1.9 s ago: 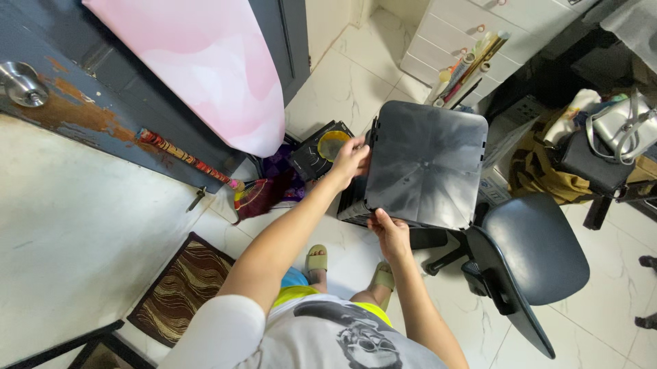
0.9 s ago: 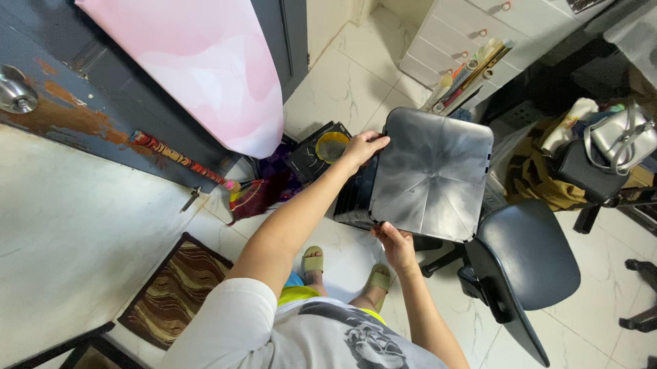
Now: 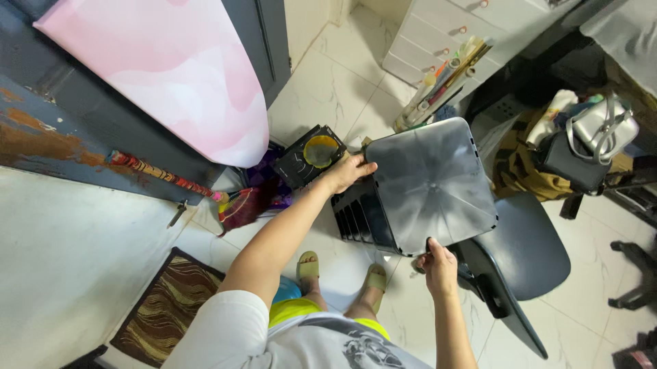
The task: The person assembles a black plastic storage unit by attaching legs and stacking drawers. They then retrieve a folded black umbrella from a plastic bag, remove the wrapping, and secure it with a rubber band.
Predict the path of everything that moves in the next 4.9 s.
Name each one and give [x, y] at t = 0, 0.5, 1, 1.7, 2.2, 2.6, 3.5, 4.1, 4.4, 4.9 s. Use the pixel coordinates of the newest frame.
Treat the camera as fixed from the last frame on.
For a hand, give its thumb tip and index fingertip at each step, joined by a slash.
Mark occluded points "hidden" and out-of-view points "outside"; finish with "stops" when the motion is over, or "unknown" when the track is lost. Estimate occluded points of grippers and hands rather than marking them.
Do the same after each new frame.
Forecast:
black plastic tiered storage rack: [419, 191] [418, 201] [422, 207] [420, 204] [419, 199] [419, 200] [416, 196] [419, 199] [418, 197] [422, 216]
left hand: [375, 166]/[380, 163] [377, 184]/[379, 177] [381, 187]/[378, 178] [358, 182]/[370, 183] [359, 181]/[370, 182] [354, 184]/[362, 179] [365, 180]/[365, 174] [365, 182]/[358, 179] [362, 179]/[351, 173] [444, 146]/[439, 133]
right hand: [432, 241]/[429, 249] [414, 255]/[418, 260] [396, 220]/[382, 213] [392, 227]/[377, 213] [391, 222]/[376, 209] [385, 218]/[376, 210] [383, 216]/[375, 213] [380, 216]/[369, 213] [377, 222]/[360, 219] [474, 179]/[466, 180]

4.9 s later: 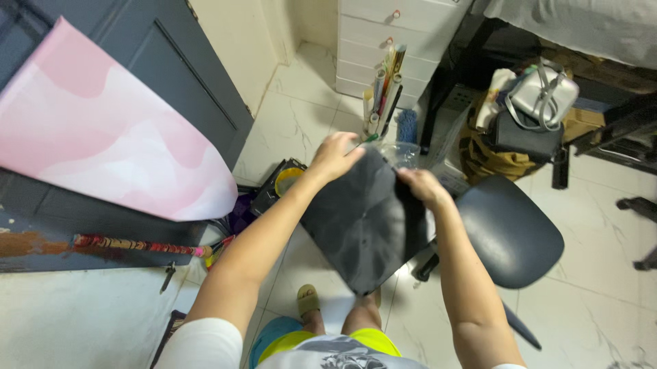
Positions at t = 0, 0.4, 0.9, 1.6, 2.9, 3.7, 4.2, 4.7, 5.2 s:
black plastic tiered storage rack: [361, 217] [329, 239] [311, 249] [312, 250] [336, 204] [313, 183] [298, 222] stops
dark office chair: [505, 242] [505, 242] [505, 242] [505, 242] [505, 242] [505, 242] [488, 239] [520, 229] [538, 234]
left hand: [357, 148]/[353, 137] [359, 166]/[351, 162] [338, 177]/[346, 170] [345, 173]/[349, 168] [282, 180]/[285, 188] [294, 180]/[272, 170] [403, 285]/[401, 267] [419, 307]/[413, 295] [398, 281]/[394, 274]
right hand: [401, 170]/[398, 173] [375, 176]/[367, 180] [359, 194]/[358, 184] [355, 185]/[356, 196] [364, 137]/[371, 151] [412, 210]/[431, 184] [485, 292]/[478, 272] [601, 326]/[587, 305] [510, 321]/[506, 322]

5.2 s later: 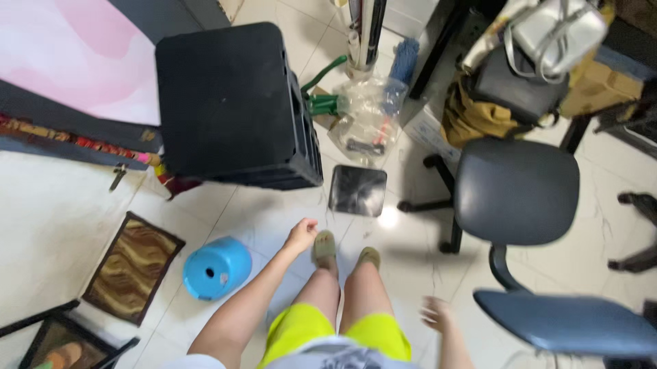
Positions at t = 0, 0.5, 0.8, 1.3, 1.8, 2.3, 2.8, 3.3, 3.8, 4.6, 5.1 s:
black square plastic panel: [357, 191] [357, 191] [352, 186] [357, 183] [347, 194] [349, 210] [353, 213] [373, 245] [406, 295] [416, 262] [520, 233]
clear plastic bag: [368, 121] [368, 121] [368, 121] [368, 121] [361, 132] [370, 169] [355, 171] [396, 190] [462, 227] [491, 203] [587, 145]
bundle of black plastic legs: [364, 148] [364, 148] [364, 148] [364, 148] [352, 155] [345, 165] [336, 177] [375, 172] [428, 211] [474, 200] outside
left hand: [319, 227]/[318, 220] [341, 190]/[337, 185] [333, 187]/[325, 186] [347, 177]/[340, 163] [346, 186]/[342, 169] [346, 174]/[339, 168] [354, 182]/[349, 172] [380, 222]/[391, 215] [403, 227]/[413, 215] [403, 177]/[400, 162] [495, 147]/[485, 145]
right hand: [425, 289]/[422, 290] [368, 191]/[371, 191] [366, 188]/[371, 188] [368, 185]/[367, 182] [361, 150]/[365, 142] [375, 167]/[375, 164] [367, 170]/[362, 171] [399, 197]/[393, 192] [427, 183]/[416, 168] [478, 231]/[463, 209] outside

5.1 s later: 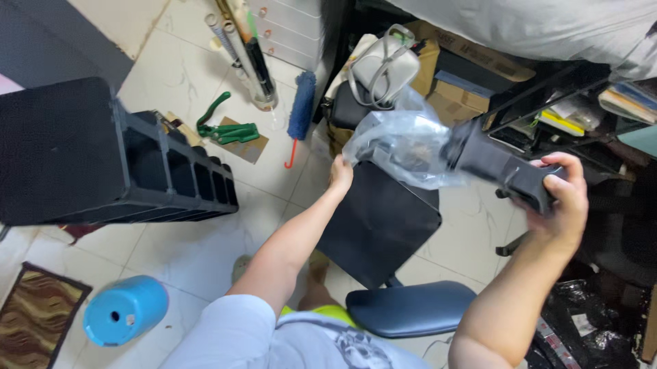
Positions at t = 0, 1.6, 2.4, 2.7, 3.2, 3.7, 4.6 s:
clear plastic bag: [402, 147] [403, 217] stops
bundle of black plastic legs: [501, 166] [403, 162] [262, 141] [202, 176] [129, 214] [122, 226] [109, 233]
left hand: [349, 155]/[345, 154] [342, 186]/[343, 182] [225, 188]/[193, 151] [209, 207]/[226, 181] [150, 226]/[189, 199] [161, 253]/[158, 209] [153, 271]/[99, 208]
right hand: [534, 180]/[535, 162] [418, 188]/[408, 176] [293, 181]/[270, 174] [241, 202]/[228, 206] [174, 219]/[160, 199] [182, 221]/[175, 213] [176, 236]/[183, 211]

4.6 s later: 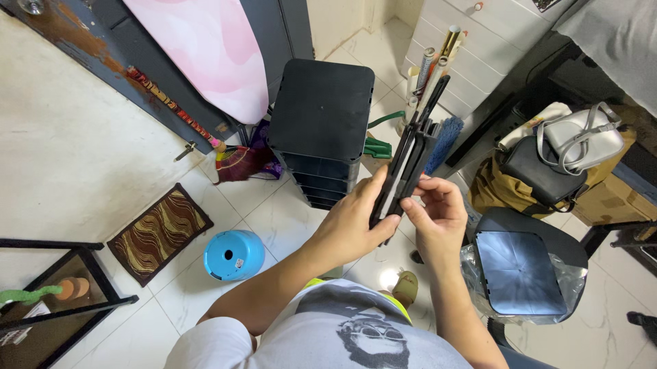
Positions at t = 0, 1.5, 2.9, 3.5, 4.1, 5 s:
bundle of black plastic legs: [403, 179] [404, 186] [401, 190] [416, 181] [411, 192] [412, 191]
left hand: [397, 222]/[384, 159] [393, 200]/[390, 192] [398, 227]/[390, 166] [402, 220]/[398, 161] [390, 215]/[399, 178] [377, 203]/[393, 179]
right hand: [404, 203]/[422, 186] [403, 213]/[435, 191] [407, 208]/[416, 196] [409, 204]/[414, 170] [417, 210]/[410, 172] [392, 222]/[406, 178]

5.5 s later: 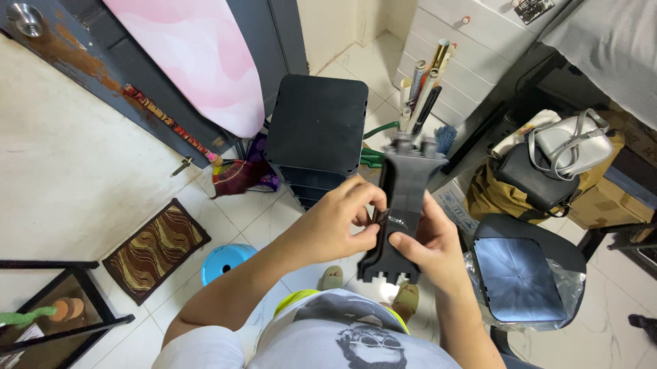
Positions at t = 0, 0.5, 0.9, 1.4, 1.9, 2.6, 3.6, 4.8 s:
bundle of black plastic legs: [400, 210] [393, 204] [389, 195] [392, 194] [386, 191] [385, 186] [387, 178] [390, 203]
left hand: [375, 232]/[379, 208] [379, 224]/[370, 213] [375, 211]/[366, 206] [381, 209]/[379, 198] [377, 210]/[373, 205] [383, 212]/[375, 206] [385, 198]/[382, 194] [378, 212]/[371, 211]
right hand: [392, 239]/[401, 188] [376, 245]/[382, 195] [372, 229]/[382, 189] [375, 228]/[392, 187] [378, 227]/[393, 186] [381, 221]/[399, 183] [382, 205]/[403, 175] [383, 230]/[383, 190]

